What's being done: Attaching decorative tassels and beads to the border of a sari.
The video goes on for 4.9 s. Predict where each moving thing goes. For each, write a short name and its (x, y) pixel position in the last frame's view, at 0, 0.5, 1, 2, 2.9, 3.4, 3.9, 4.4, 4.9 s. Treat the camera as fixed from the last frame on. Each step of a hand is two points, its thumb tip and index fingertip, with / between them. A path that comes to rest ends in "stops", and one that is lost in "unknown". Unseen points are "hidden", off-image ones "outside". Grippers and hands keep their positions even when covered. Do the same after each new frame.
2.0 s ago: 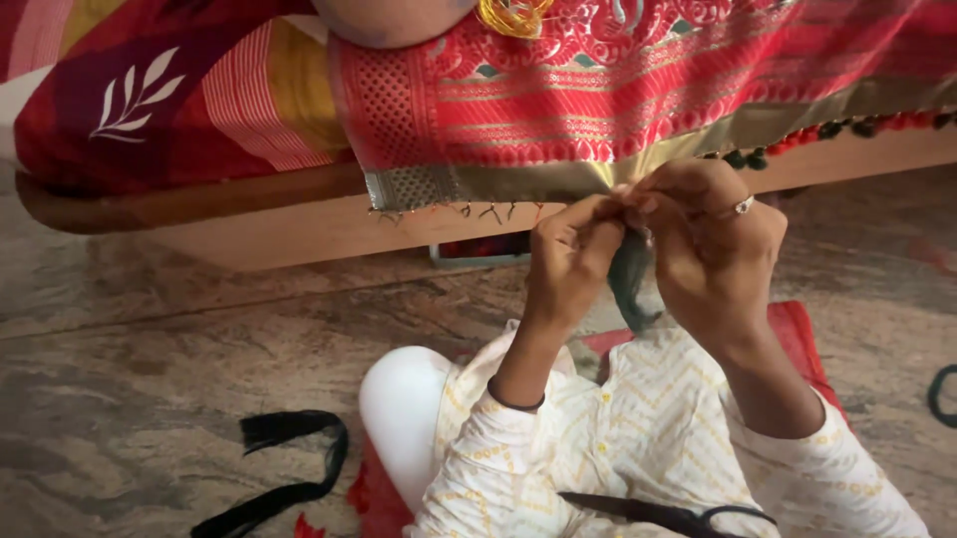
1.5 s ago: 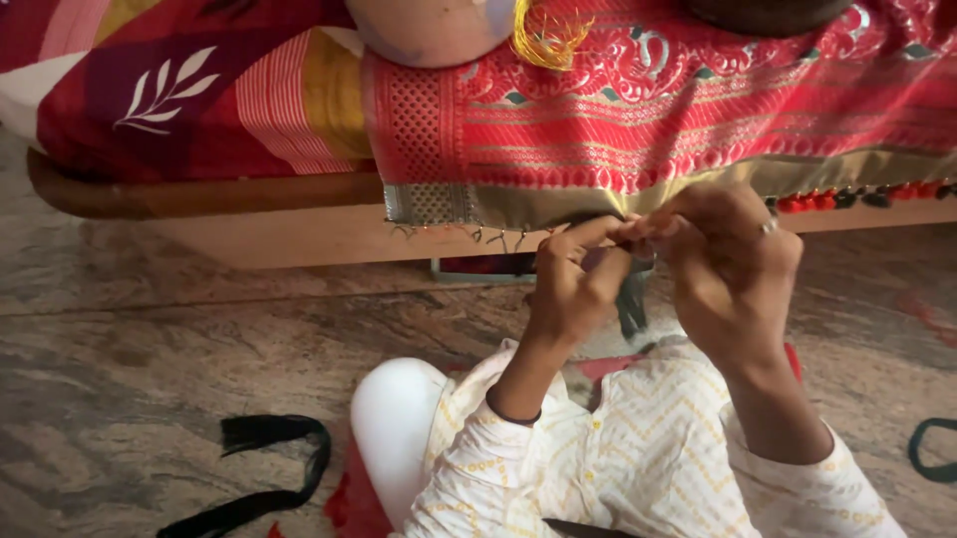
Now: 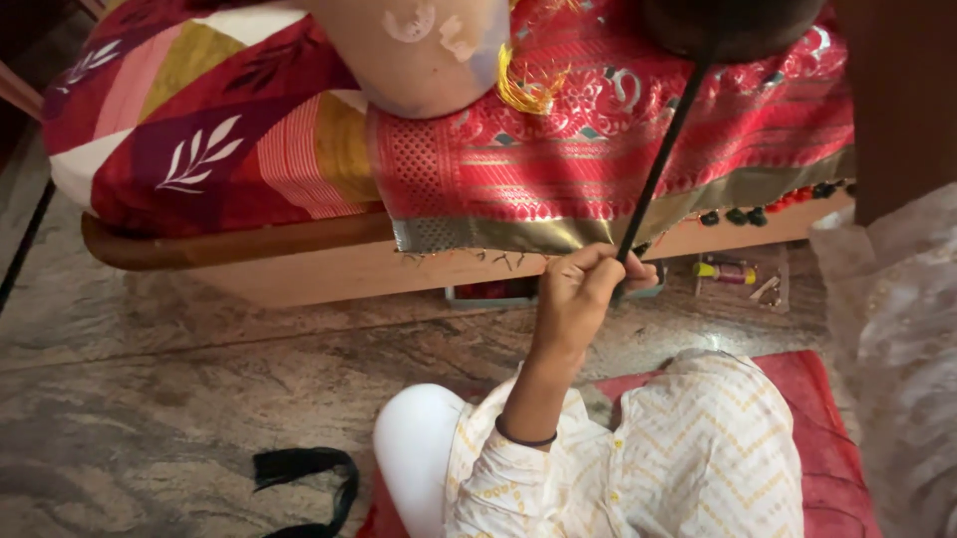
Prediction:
dark green thread bundle: (658, 167) (693, 157) (624, 368) (638, 272) (649, 276) (658, 278) (649, 309) (637, 309) (625, 304)
left hand: (617, 258)/(638, 265) (612, 268)/(634, 265) (608, 274)/(591, 280) (627, 264)/(638, 260) (635, 298)/(624, 275) (656, 286)/(653, 277) (629, 262)/(657, 262) (636, 284)/(651, 280) (623, 293)/(624, 267)

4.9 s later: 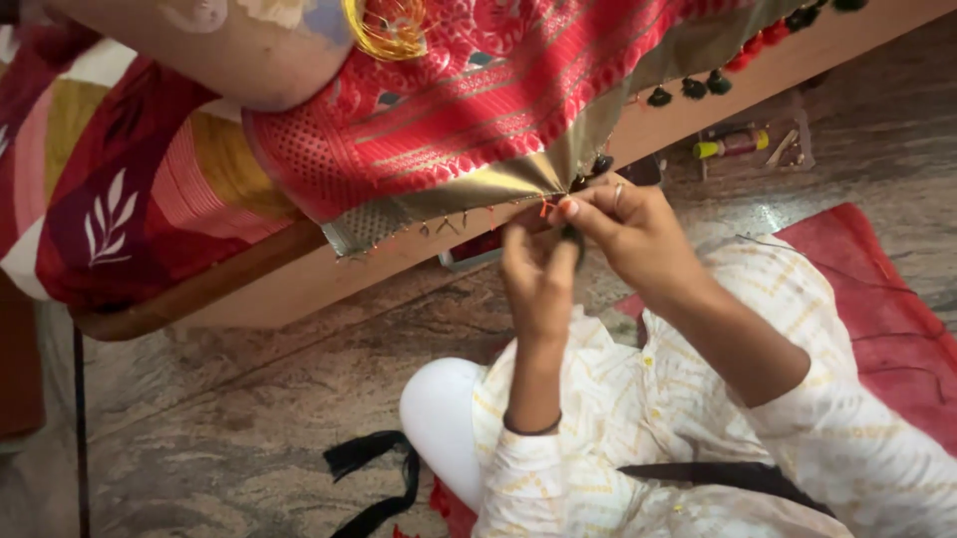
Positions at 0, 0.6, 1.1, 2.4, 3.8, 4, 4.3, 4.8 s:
dark green thread bundle: (573, 239) (590, 223) (587, 235) (588, 243) (557, 250) (549, 249) (543, 271) (541, 251)
brown comb: hidden hidden (826, 504) (826, 504) (645, 216) (615, 222) (638, 261) (612, 431)
left hand: (566, 228)/(562, 199) (567, 201)/(584, 192) (565, 201)/(586, 190) (545, 206)/(567, 200) (540, 203)/(557, 197) (536, 206)/(552, 192) (530, 209)/(556, 212) (545, 263)/(540, 260)
right hand: (571, 203)/(558, 212) (610, 243)/(601, 226) (839, 365)/(835, 353) (833, 378)/(839, 342) (613, 206)/(621, 229) (605, 214)/(583, 218) (614, 258)/(595, 250) (542, 232)/(524, 231)

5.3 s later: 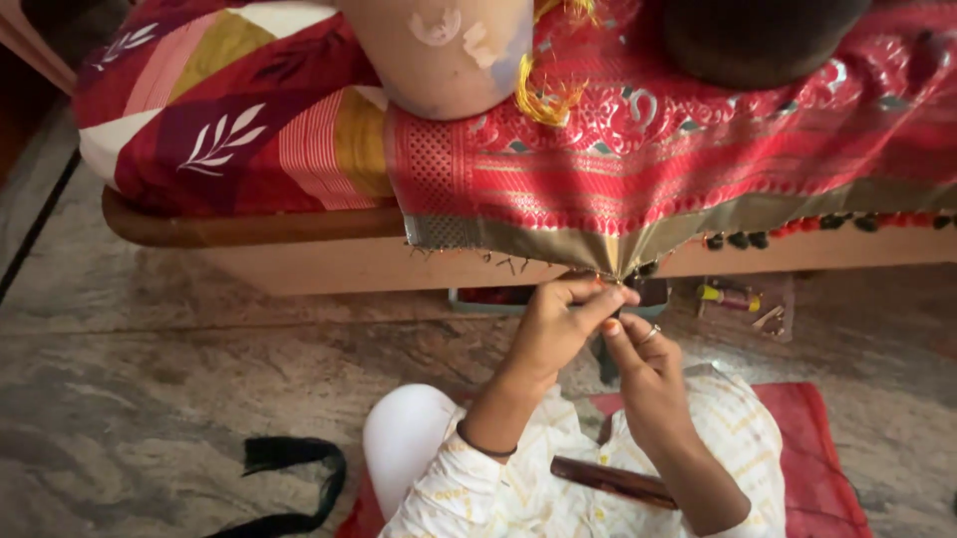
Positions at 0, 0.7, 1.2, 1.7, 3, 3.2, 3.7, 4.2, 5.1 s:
dark green thread bundle: (607, 341) (627, 287) (628, 288) (625, 290) (622, 333) (615, 334) (603, 295) (586, 301) (599, 292)
thin gold thread strand: hidden (569, 110) (667, 292) hidden hidden (641, 305) (620, 272) (572, 264) (608, 283)
left hand: (617, 299)/(630, 304) (628, 301)/(624, 293) (622, 301)/(624, 304) (624, 297)/(628, 299) (627, 298)/(630, 302) (626, 301)/(633, 304) (615, 301)/(617, 302) (603, 294)/(601, 289) (606, 299)/(599, 293)
right hand: (612, 327)/(597, 315) (569, 86)/(577, 75) (696, 312)/(694, 296) unknown

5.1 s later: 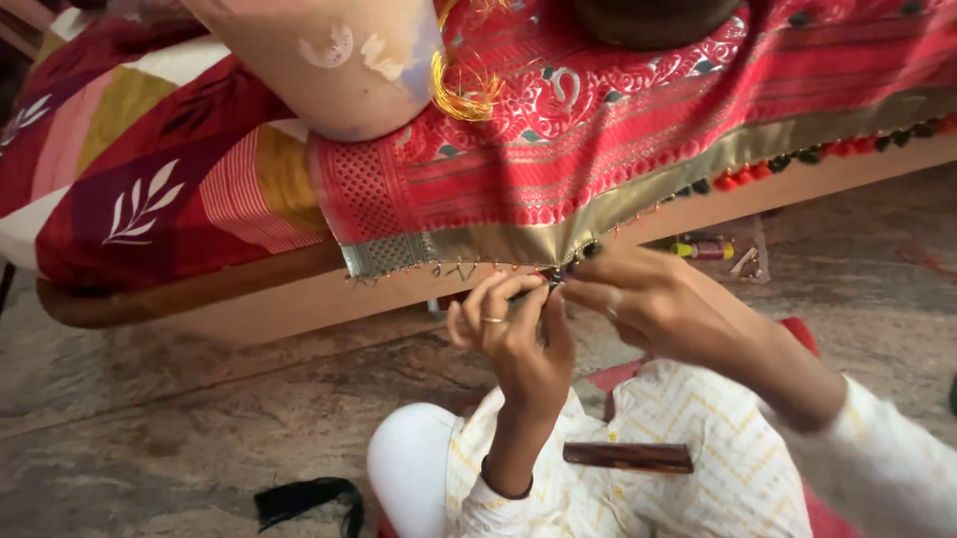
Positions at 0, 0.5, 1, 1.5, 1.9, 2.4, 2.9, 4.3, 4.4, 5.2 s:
dark green thread bundle: (553, 287) (565, 303) (551, 298) (577, 317) (572, 291) (580, 328) (579, 310) (595, 305) (585, 307) (585, 307)
thin gold thread strand: (559, 278) (561, 275) (545, 273) (570, 278) (575, 282) (581, 283) (584, 273) (581, 282) (581, 292) (588, 287)
left hand: (561, 293)/(554, 288) (562, 292)/(568, 289) (562, 288)/(554, 280) (568, 290)/(575, 288) (573, 296)/(567, 293) (576, 284)/(566, 296) (580, 286)/(575, 291) (567, 287)/(566, 275) (569, 286)/(569, 279) (573, 282)/(574, 286)
right hand: (604, 311)/(565, 283) (573, 292)/(569, 272) (563, 283)/(542, 266) (581, 295)/(577, 280) (601, 301)/(587, 282) (598, 288)/(598, 279) (610, 256)/(614, 252) (598, 289)/(595, 285) (596, 302)/(596, 294) (611, 288)/(609, 287)

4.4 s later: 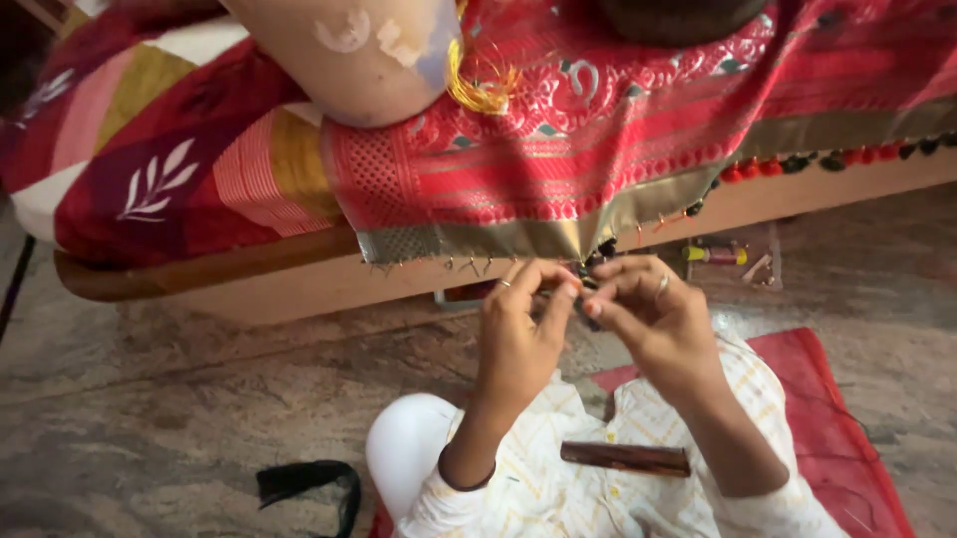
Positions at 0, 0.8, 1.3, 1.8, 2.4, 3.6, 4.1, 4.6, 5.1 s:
thin gold thread strand: (583, 290) (590, 285) (585, 279) (580, 276) (604, 265) (595, 266) (597, 263) (607, 246) (604, 247)
left hand: (570, 283)/(571, 276) (575, 279)/(575, 283) (565, 276)/(573, 277) (568, 269)/(568, 274) (599, 274)/(597, 262) (581, 264)/(582, 264) (586, 263)/(585, 261) (572, 247)/(599, 268) (576, 241)/(590, 246)
right hand: (598, 301)/(598, 292) (613, 287)/(612, 286) (608, 288)/(612, 286) (615, 283)/(618, 284) (620, 263)/(624, 254) (616, 277)/(614, 266) (610, 273)/(610, 265) (638, 233)/(634, 229) (628, 265)/(630, 256)

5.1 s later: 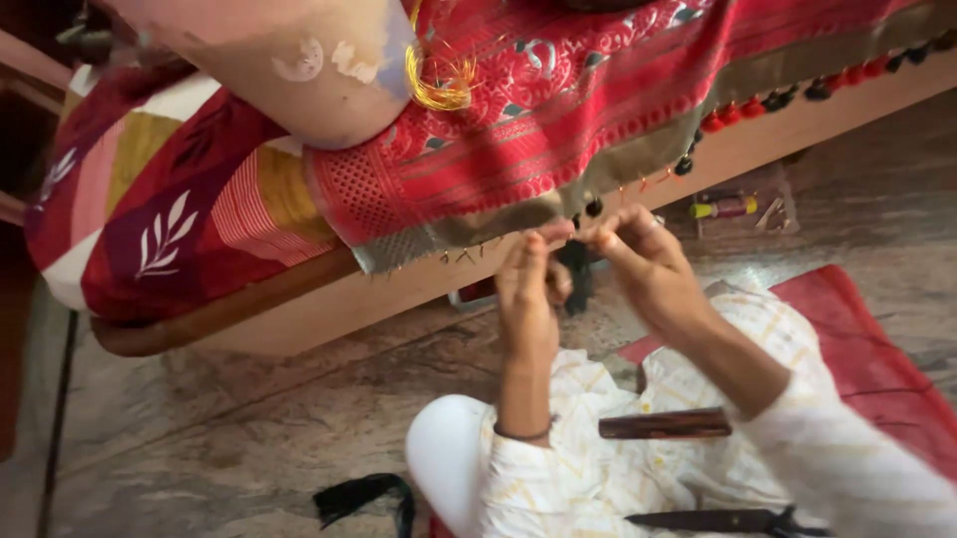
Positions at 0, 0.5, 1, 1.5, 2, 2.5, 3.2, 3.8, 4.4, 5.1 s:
dark green thread bundle: (576, 275) (575, 263) (586, 280) (596, 286) (578, 306) (578, 306) (584, 292) (569, 318) (581, 345) (560, 316)
black-handled scissors: (748, 520) (761, 524) (774, 530) (716, 369) (665, 347) (666, 335) (741, 269) (678, 253) (684, 254) (743, 533)
thin gold thread strand: (577, 235) (573, 244) (562, 248) (564, 245) (544, 247) hidden hidden hidden hidden hidden
left hand: (546, 235)/(563, 236) (596, 247)/(565, 256) (552, 260)/(552, 255) (550, 253)/(554, 252) (540, 254)/(545, 258) (536, 246)/(541, 248) (566, 246)/(581, 247) (562, 262)/(580, 259) (563, 258)/(574, 259) (557, 270)/(575, 264)
right hand: (606, 248)/(607, 239) outside/(802, 536) outside/(825, 524) (769, 461)/(790, 458) (733, 403)/(741, 425) (725, 393)/(741, 413) (787, 350)/(803, 292) (748, 323)/(764, 249) (757, 313)/(783, 275) (790, 513)/(735, 484)

